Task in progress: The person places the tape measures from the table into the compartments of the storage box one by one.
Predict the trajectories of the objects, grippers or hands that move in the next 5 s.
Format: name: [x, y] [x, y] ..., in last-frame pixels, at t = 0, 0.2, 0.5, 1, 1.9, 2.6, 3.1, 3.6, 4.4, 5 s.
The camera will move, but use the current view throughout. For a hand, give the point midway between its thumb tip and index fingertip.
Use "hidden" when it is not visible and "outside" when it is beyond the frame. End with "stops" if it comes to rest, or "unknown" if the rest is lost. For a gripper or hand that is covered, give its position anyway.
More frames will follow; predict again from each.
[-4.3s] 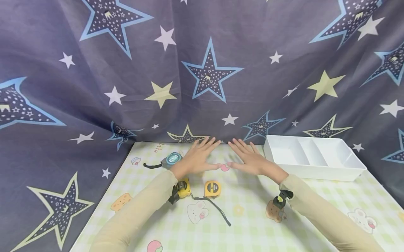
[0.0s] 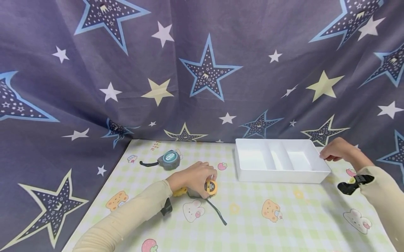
white three-compartment storage box: [280, 160] [276, 161] [270, 162] [265, 163] stops
right hand: [313, 157] [309, 159] [304, 160] [298, 161] [295, 157] stops

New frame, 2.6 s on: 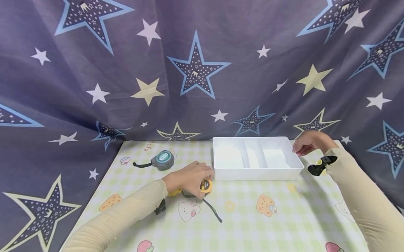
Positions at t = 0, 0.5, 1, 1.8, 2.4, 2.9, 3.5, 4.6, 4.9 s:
orange tape measure: [205, 185] [205, 186] [203, 185] [203, 185] [201, 181] [198, 173] [204, 159] [232, 136] [236, 138]
left hand: [201, 187] [201, 188] [201, 188] [200, 188] [197, 183] [194, 174] [200, 160] [228, 139] [232, 141]

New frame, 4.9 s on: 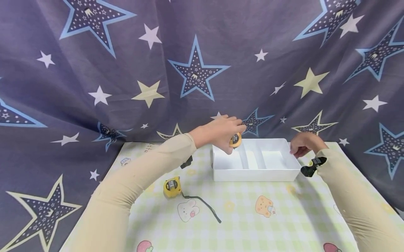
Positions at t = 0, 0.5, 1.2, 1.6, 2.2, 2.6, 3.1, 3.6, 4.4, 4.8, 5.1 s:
orange tape measure: [235, 139] [238, 142] [238, 146] [237, 149] [237, 151] [237, 151] [236, 151] [237, 149] [234, 152] stops
left hand: [231, 142] [235, 143] [236, 146] [234, 149] [235, 151] [236, 151] [235, 150] [236, 148] [232, 151] stops

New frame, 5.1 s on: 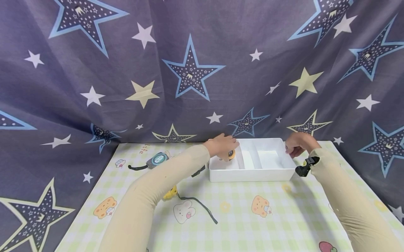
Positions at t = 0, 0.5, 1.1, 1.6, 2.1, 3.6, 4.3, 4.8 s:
orange tape measure: [230, 154] [229, 154] [227, 155] [224, 157] [223, 157] [224, 159] [224, 161] [222, 162]
left hand: [228, 152] [228, 152] [225, 153] [222, 155] [220, 156] [223, 159] [223, 158] [222, 155]

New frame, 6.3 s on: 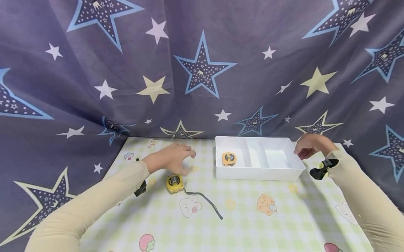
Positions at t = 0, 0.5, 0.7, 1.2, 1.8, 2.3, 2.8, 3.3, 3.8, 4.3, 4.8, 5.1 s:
yellow tape measure with black strap: [175, 183] [176, 183] [177, 182] [178, 181] [182, 176] [181, 175] [184, 174] [187, 172] [189, 169] [192, 164] [195, 160] [196, 159]
left hand: [186, 164] [180, 179] [177, 180] [178, 180] [183, 176] [180, 176] [182, 175] [185, 174] [187, 171] [190, 165] [192, 161] [193, 160]

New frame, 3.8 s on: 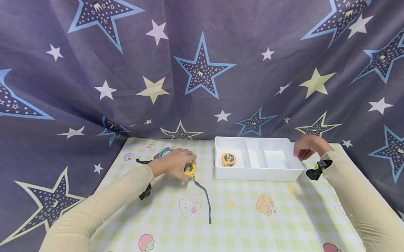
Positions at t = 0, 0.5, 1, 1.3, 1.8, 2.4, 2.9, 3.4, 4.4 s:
yellow tape measure with black strap: [189, 169] [192, 164] [194, 160] [195, 159] [195, 156] [198, 148] [204, 134] [215, 118] [258, 105]
left hand: [187, 171] [189, 165] [192, 161] [193, 160] [193, 157] [195, 150] [201, 137] [211, 121] [252, 108]

